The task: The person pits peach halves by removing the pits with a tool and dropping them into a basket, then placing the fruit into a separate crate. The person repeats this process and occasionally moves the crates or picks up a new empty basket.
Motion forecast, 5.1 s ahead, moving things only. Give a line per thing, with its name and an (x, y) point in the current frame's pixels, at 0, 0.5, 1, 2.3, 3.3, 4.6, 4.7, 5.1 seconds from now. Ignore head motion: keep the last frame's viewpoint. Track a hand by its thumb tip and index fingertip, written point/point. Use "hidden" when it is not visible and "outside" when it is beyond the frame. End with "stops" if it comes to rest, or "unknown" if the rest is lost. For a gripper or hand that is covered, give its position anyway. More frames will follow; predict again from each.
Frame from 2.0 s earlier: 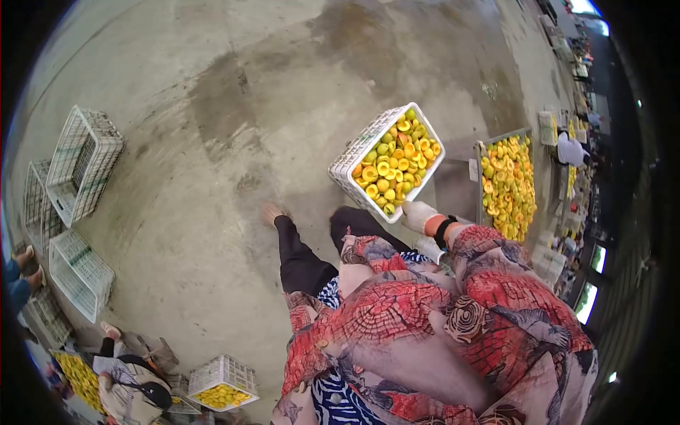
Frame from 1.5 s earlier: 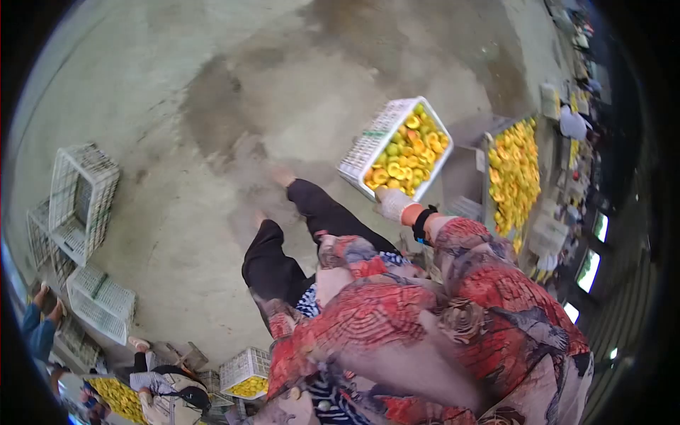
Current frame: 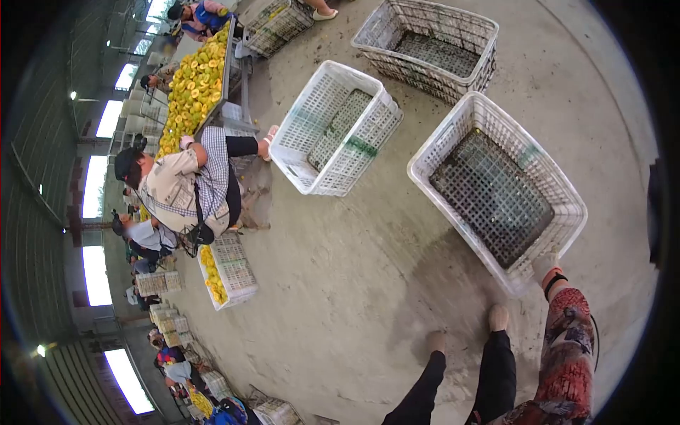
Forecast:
empty white plastic crate: hidden hidden (278, 368) outside outside outside outside outside

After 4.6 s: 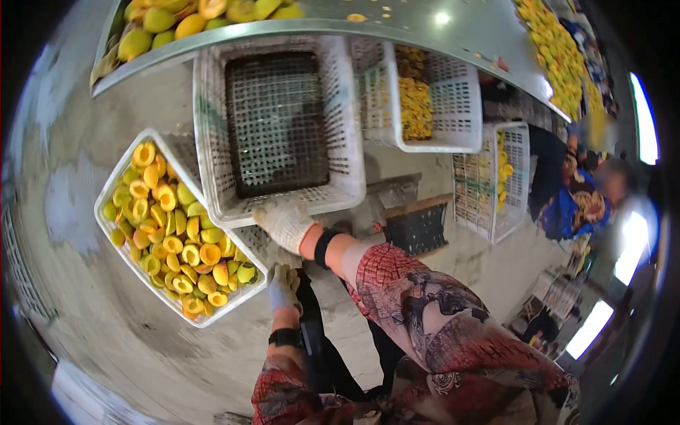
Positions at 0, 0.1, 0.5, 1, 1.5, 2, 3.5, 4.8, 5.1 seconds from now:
empty white plastic crate: (278, 127) (285, 123) (315, 112) stops
left hand: (278, 264)/(278, 261) (286, 274)/(285, 271) (282, 322)/(268, 310) (249, 323)/(235, 308) (281, 330)/(263, 297) (464, 283)/(444, 270) (458, 131)/(452, 130) (485, 111)/(482, 104) (468, 104)/(464, 100)
right hand: (269, 224)/(267, 218) (279, 242)/(274, 233) (432, 307)/(430, 298) (474, 282)/(470, 280) (460, 315)/(459, 312) (542, 225)/(541, 227) (506, 138)/(502, 133) (410, 208)/(405, 200) (412, 210)/(402, 209)

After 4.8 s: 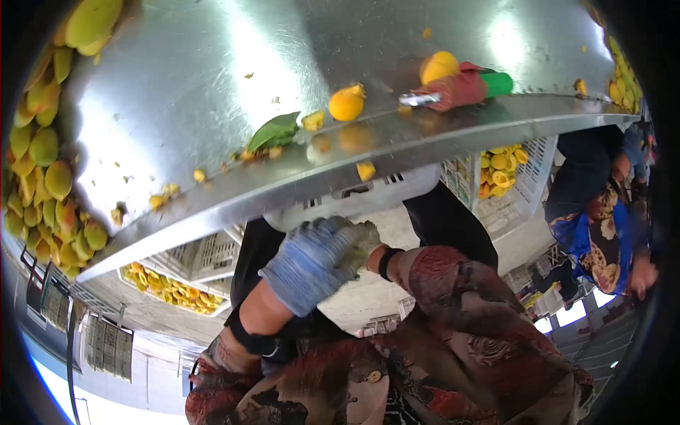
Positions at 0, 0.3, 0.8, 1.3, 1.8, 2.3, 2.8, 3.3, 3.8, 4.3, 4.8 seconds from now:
small wooden stool with black seat: hidden (344, 273) (323, 257) hidden hidden hidden hidden hidden hidden hidden hidden
pitting tool with cloth-wrapped green handle: (459, 89) (459, 89) (459, 89) (459, 89) (459, 89) (437, 89) (424, 86) (449, 77) (357, 278) (417, 335) (360, 272)
left hand: (354, 258)/(358, 235) (326, 235)/(327, 215) (305, 231)/(307, 208) (343, 327)/(342, 312) (297, 351)/(286, 351) (176, 179)/(158, 163) (170, 177)/(160, 160) (174, 170)/(157, 158) (263, 301)/(216, 250) (169, 297)/(105, 229) unknown
right hand: (339, 244)/(337, 232) (335, 254)/(329, 247) (334, 262)/(327, 252) (339, 229)/(325, 220) (389, 292)/(391, 301) (477, 113)/(469, 68) (456, 106)/(449, 70) (435, 167)/(479, 110) (364, 321)/(370, 304) (416, 386)/(398, 361) (363, 321)/(371, 285)

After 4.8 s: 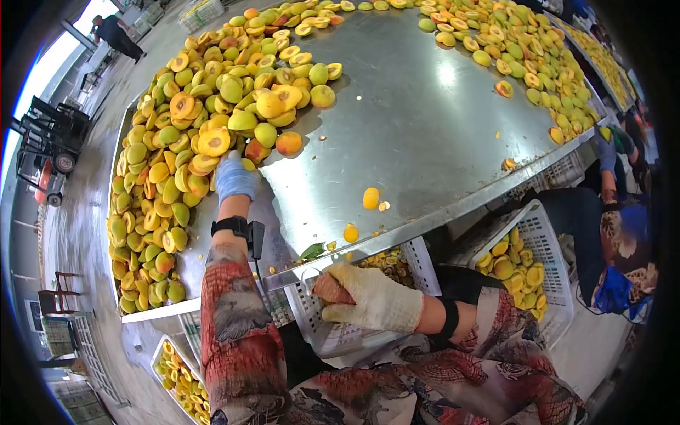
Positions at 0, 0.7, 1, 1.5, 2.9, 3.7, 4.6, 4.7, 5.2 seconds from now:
pitting tool with cloth-wrapped green handle: (334, 289) (321, 310) (322, 325) (319, 322) (330, 352) (338, 359) (324, 314) (324, 317) (343, 308)
yellow peach half: (244, 164) (298, 305) (305, 330) (300, 331) (321, 342) (326, 337) (298, 337) (288, 343) (211, 416)
peach pit with yellow flesh: hidden (301, 308) (307, 330) (304, 333) hidden hidden (314, 331) (316, 333) hidden
left hand: (252, 170)/(238, 156) (260, 302)/(292, 281) (277, 322)/(295, 306) (274, 335)/(284, 302) (323, 353)/(320, 323) (328, 347)/(331, 321) (282, 329)/(289, 313) (268, 335)/(276, 319) (195, 417)/(202, 408)
right hand: (329, 306)/(333, 281) (325, 328)/(323, 311) (324, 335)/(330, 318) (325, 338)/(323, 322) (333, 384)/(336, 367) (347, 390)/(354, 378) (337, 323)/(337, 315) (337, 323)/(336, 318) (350, 318)/(342, 309)

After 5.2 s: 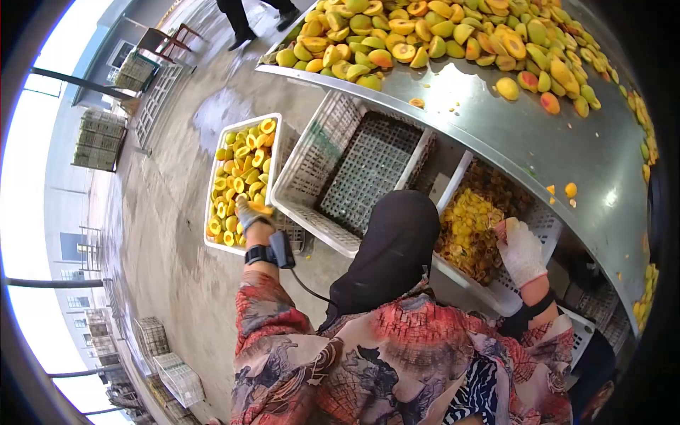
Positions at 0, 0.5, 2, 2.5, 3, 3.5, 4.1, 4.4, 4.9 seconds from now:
pitting tool with cloth-wrapped green handle: (501, 231) (492, 222) (556, 188) (541, 216) (527, 215) (518, 224) (517, 230) (526, 233) (527, 236)
yellow peach half: hidden hidden (537, 184) (533, 192) (547, 209) (546, 219) (543, 217) (545, 210) (548, 201)
peach pit with yellow flesh: hidden hidden (538, 183) (534, 195) (548, 210) hidden hidden hidden hidden
left hand: (239, 193)/(254, 192) (233, 161)/(235, 158) (547, 157)/(542, 164) (534, 155)/(539, 167) (553, 181)/(553, 184) (557, 201)/(553, 202) (555, 215)/(549, 213) (563, 214)/(557, 211) (556, 215)/(553, 213)
right hand: (502, 242)/(507, 229) (494, 233)/(499, 223) (541, 186)/(545, 186) (539, 219)/(543, 216) (525, 224)/(530, 214) (515, 232)/(517, 224) (506, 250)/(514, 231) (515, 251)/(519, 229) (512, 252)/(520, 245)

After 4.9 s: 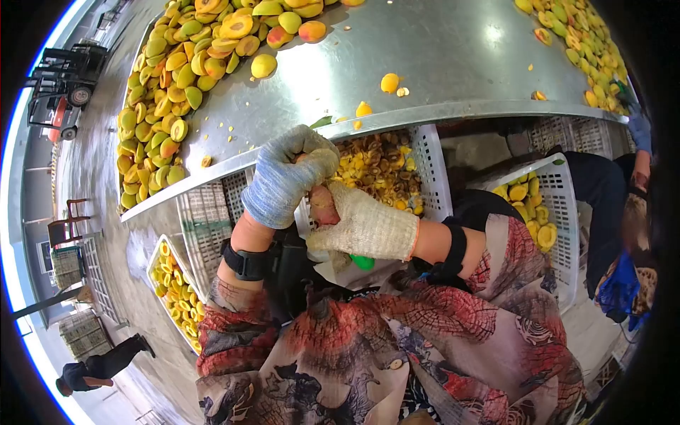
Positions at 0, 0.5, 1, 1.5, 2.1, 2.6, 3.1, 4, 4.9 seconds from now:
pitting tool with cloth-wrapped green handle: (324, 208) (326, 207) (312, 177) (341, 199) (335, 190) (326, 176) (330, 178) (342, 164) (324, 192)
yellow peach half: (303, 161) (313, 170) (286, 185) hidden hidden hidden hidden hidden hidden
yellow peach half: hidden hidden hidden hidden hidden (164, 144) (253, 169) (278, 170) (309, 184)
peach pit with yellow flesh: hidden hidden (297, 168) (329, 195) (320, 180) (313, 166) (315, 170) hidden hidden
left hand: (330, 161)/(326, 161) (308, 156)/(306, 155) (279, 148)/(281, 152) (160, 303)/(166, 303) (170, 147)/(162, 136) (178, 159)/(170, 148) (256, 182)/(261, 132) (246, 165)/(279, 135) (291, 165)/(309, 152)
right hand: (311, 244)/(327, 221) (313, 246)/(319, 228) (328, 177)/(337, 166) (352, 204)/(350, 189) (346, 182)/(348, 177) (338, 190)/(343, 172) (344, 182)/(348, 173) (336, 186)/(343, 162) (318, 190)/(331, 190)

